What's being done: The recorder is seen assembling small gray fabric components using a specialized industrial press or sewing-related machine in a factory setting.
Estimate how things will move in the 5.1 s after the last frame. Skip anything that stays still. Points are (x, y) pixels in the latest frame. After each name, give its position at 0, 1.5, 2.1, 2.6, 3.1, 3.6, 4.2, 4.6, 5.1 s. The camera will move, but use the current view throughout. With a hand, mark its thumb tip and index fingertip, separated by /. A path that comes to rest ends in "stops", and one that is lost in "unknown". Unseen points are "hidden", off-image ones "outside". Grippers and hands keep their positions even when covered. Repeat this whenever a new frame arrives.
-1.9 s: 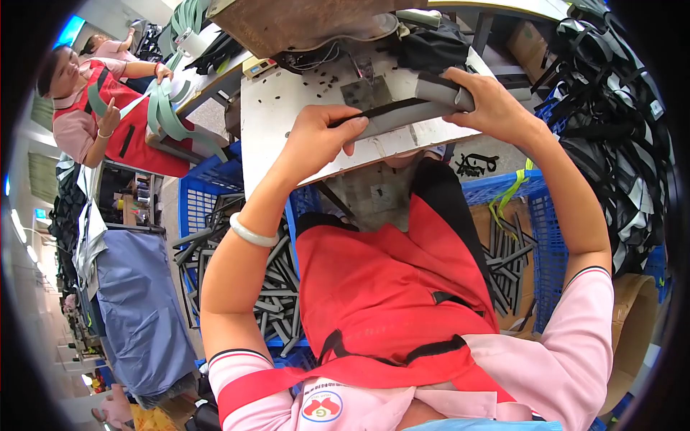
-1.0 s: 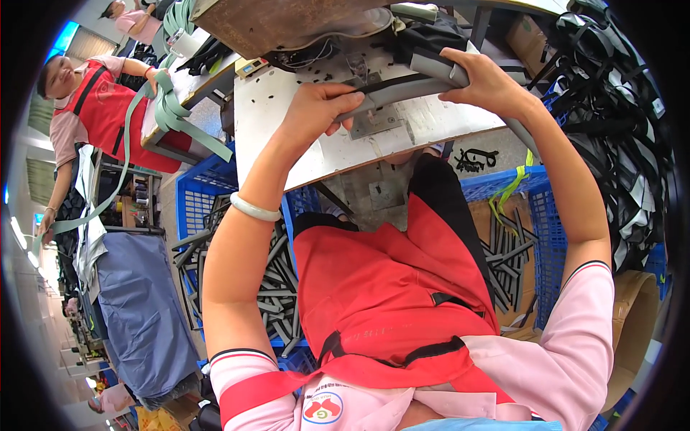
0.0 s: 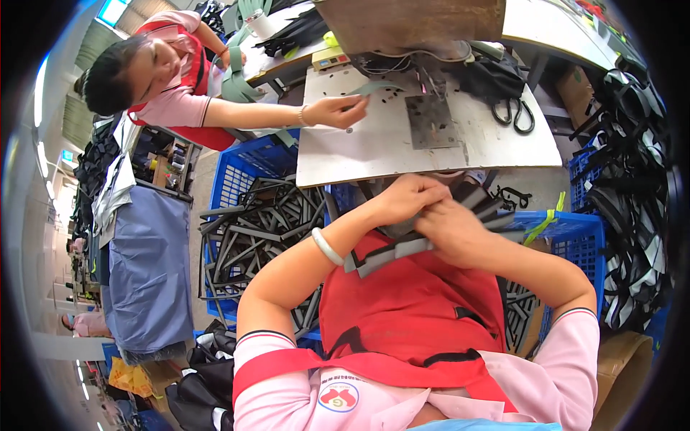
long gray and black fabric strip chain: (377, 256) (449, 117) (449, 112) (393, 104) (303, 201) (303, 208) (305, 206) (309, 204) (311, 214)
bundle of short gray fabric pieces: (474, 205) (529, 101) (528, 97) (553, 116) (522, 293) hidden hidden hidden hidden
left hand: (447, 191)/(444, 202) (431, 115)/(426, 116) (433, 109)/(429, 111) (397, 96)/(396, 98) (349, 147)/(345, 149) (358, 147)/(355, 147) (365, 149)/(361, 147) (368, 150)/(364, 151) (369, 160)/(365, 155)
right hand: (430, 241)/(423, 227) (525, 127)/(525, 105) (524, 123)/(525, 100) (542, 136)/(548, 111) (534, 280)/(546, 256) (496, 212)/(498, 203) (505, 211)/(504, 205) (503, 204)/(501, 194) (490, 186)/(491, 178)

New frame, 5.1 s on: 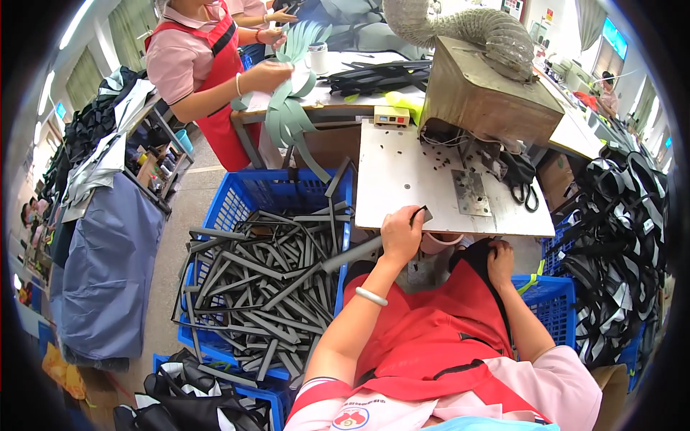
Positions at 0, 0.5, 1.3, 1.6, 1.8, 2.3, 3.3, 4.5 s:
long gray and black fabric strip chain: (354, 254) (402, 299) (487, 311) (459, 319) (489, 296) (489, 205) (484, 188) (448, 186)
left hand: (423, 214)/(417, 210) (486, 297)/(487, 286) (484, 315)/(477, 324) (494, 303)/(489, 313) (495, 291)/(490, 300) (489, 202)/(483, 205) (481, 182)/(475, 185) (456, 177)/(449, 178)
right hand: (494, 251)/(495, 244) (446, 314)/(444, 298) (500, 329)/(499, 308) (490, 314)/(489, 297) (504, 295)/(505, 282) (509, 211)/(511, 198) (503, 191)/(502, 177) (513, 196)/(517, 183)

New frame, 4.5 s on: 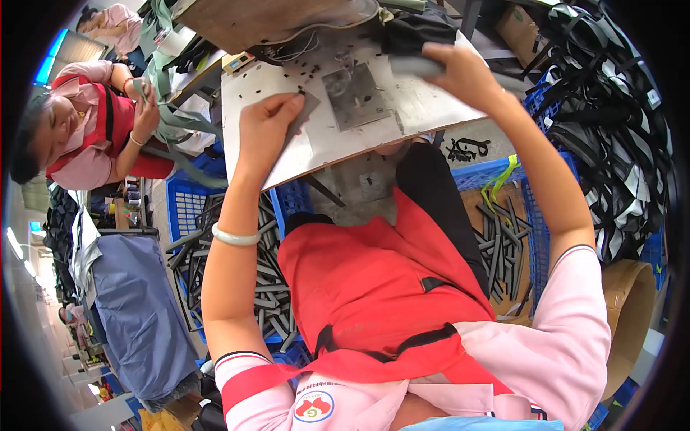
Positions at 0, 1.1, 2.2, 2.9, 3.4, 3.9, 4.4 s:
long gray and black fabric strip chain: (301, 113) (361, 133) (288, 138) (282, 150) (284, 146) (293, 146) (296, 147)
bundle of short gray fabric pieces: (453, 72) (449, 101) (449, 47) (466, 197) hidden hidden hidden
left hand: (303, 98)/(303, 99) (342, 136)/(345, 141) (307, 78)/(315, 84) (277, 142)/(283, 145) (281, 143)/(283, 143) (288, 147)/(289, 144) (291, 147)/(291, 144)
right hand: (417, 76)/(418, 57) (440, 117)/(434, 86) (451, 73)/(455, 52) (463, 211)/(471, 193) (433, 204)/(435, 192) (415, 199)/(415, 196) (416, 195)/(414, 193)

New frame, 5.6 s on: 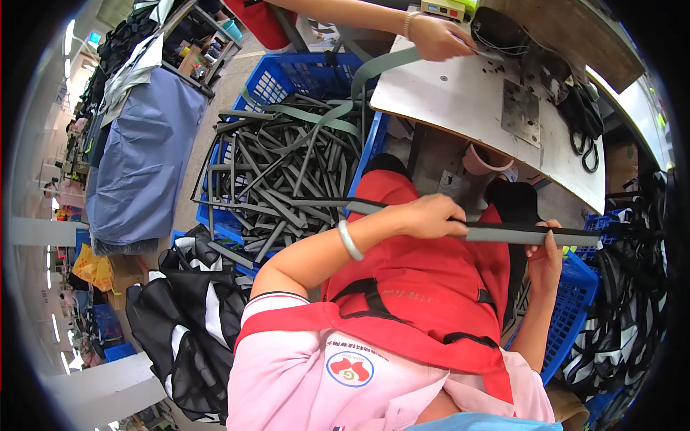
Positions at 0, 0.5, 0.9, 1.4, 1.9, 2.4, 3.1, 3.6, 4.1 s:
long gray and black fabric strip chain: (480, 232) (481, 252) (492, 248) (536, 156) (545, 124) (544, 111) (448, 183) (537, 136) (544, 123)
bundle of short gray fabric pieces: hidden hidden hidden hidden hidden hidden (552, 201) (589, 157) (592, 147)
left hand: (465, 231)/(463, 228) (470, 252)/(472, 255) (491, 239)/(483, 247) (531, 148)/(523, 146) (539, 115)/(530, 115) (537, 101)/(531, 103) (517, 166)/(505, 177) (533, 130)/(527, 134) (542, 113)/(535, 114)
right hand: (548, 233)/(543, 220) (502, 270)/(508, 249) (505, 256)/(511, 242) (555, 175)/(563, 161) (562, 142)/(567, 128) (561, 128)/(564, 110) (500, 206)/(506, 190) (571, 161)/(581, 132) (574, 147)/(587, 122)

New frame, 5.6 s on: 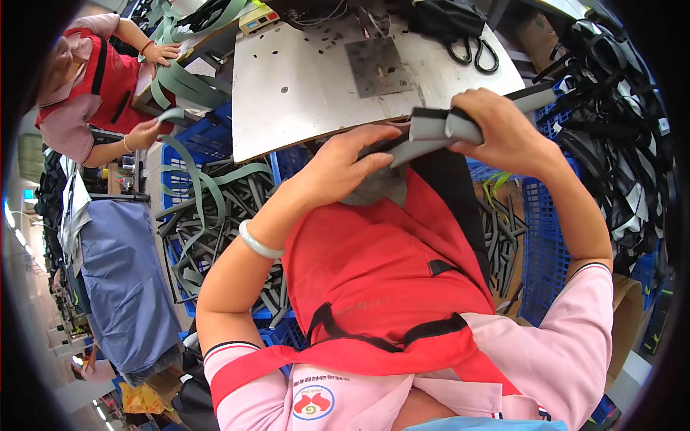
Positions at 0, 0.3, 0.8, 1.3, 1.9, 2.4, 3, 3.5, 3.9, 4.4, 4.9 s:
long gray and black fabric strip chain: (401, 152) (402, 122) (403, 62) (393, 49) (339, 194) (429, 237) (424, 251) (402, 158) (400, 68) (397, 55) (352, 148)
bundle of short gray fabric pieces: (469, 122) (482, 94) (476, 47) (468, 36) hidden hidden hidden hidden hidden hidden hidden
left hand: (389, 158)/(393, 137) (377, 118)/(382, 125) (376, 57)/(376, 62) (372, 43)/(375, 49) (459, 164)/(459, 162) (404, 235)/(408, 231) (419, 258)/(427, 252) (384, 156)/(382, 142) (382, 67)/(379, 69) (377, 52)/(378, 56) (384, 91)/(379, 87)
right hand: (460, 149)/(454, 113) (475, 124)/(470, 79) (460, 74)/(460, 43) (453, 60)/(454, 32) (474, 212)/(471, 173) (520, 160)/(499, 169) (441, 245)/(435, 226) (442, 152)/(440, 133) (437, 71)/(433, 50) (431, 58)/(427, 37) (410, 138)/(404, 132)

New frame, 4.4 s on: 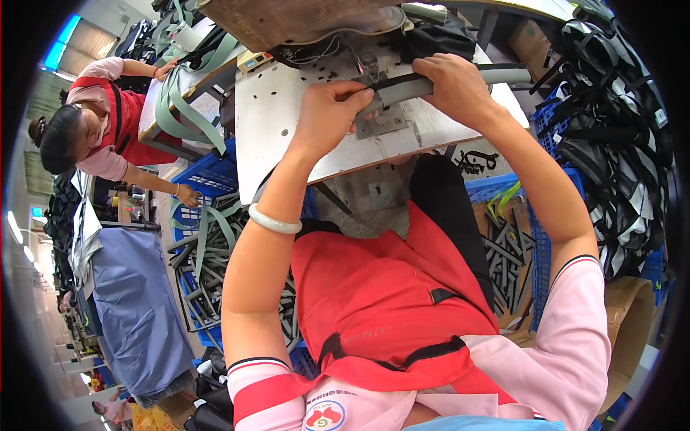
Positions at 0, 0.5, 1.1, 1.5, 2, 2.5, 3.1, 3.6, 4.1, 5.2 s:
long gray and black fabric strip chain: (390, 93) (353, 190) (392, 164) (393, 114) (392, 91) (352, 185) (401, 196) (400, 118) (399, 89) (387, 224)
bundle of short gray fabric pieces: hidden (433, 169) (471, 129) (472, 85) (466, 72) (436, 161) (456, 152) (471, 86) (463, 65) (451, 193)
left hand: (370, 92)/(372, 95) (380, 132)/(375, 128) (366, 166)/(369, 176) (374, 117)/(372, 117) (371, 94)/(369, 94) (382, 125)/(377, 124) (377, 191)/(381, 215) (372, 125)/(368, 124) (370, 94)/(368, 96) (373, 218)/(374, 225)
right hand: (425, 92)/(418, 70) (407, 178)/(401, 172) (459, 150)/(456, 115) (463, 105)/(461, 67) (453, 89)/(451, 52) (440, 160)/(434, 145) (470, 171)/(470, 142) (477, 114)/(477, 73) (464, 89)/(467, 53) (460, 207)/(457, 185)

